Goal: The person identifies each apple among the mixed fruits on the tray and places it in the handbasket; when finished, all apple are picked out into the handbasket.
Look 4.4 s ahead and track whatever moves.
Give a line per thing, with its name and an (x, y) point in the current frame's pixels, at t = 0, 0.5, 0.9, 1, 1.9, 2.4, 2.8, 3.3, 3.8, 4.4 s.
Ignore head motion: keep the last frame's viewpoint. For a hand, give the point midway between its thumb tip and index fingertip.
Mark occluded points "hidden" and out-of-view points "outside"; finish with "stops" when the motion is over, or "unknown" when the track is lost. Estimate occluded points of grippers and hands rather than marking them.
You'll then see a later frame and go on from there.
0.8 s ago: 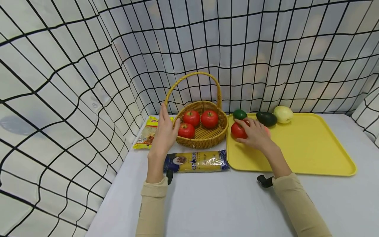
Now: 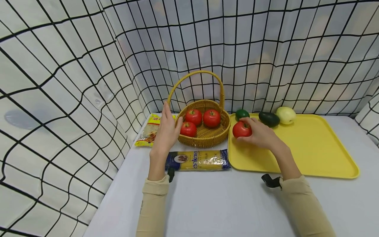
red apple: (242, 130) (275, 107) (297, 102) (297, 101) (226, 106) (204, 100) (203, 101) (206, 110) (207, 111) (209, 112)
right hand: (231, 129) (267, 106) (292, 102) (291, 102) (216, 105) (193, 99) (193, 101) (195, 109) (196, 109) (208, 103)

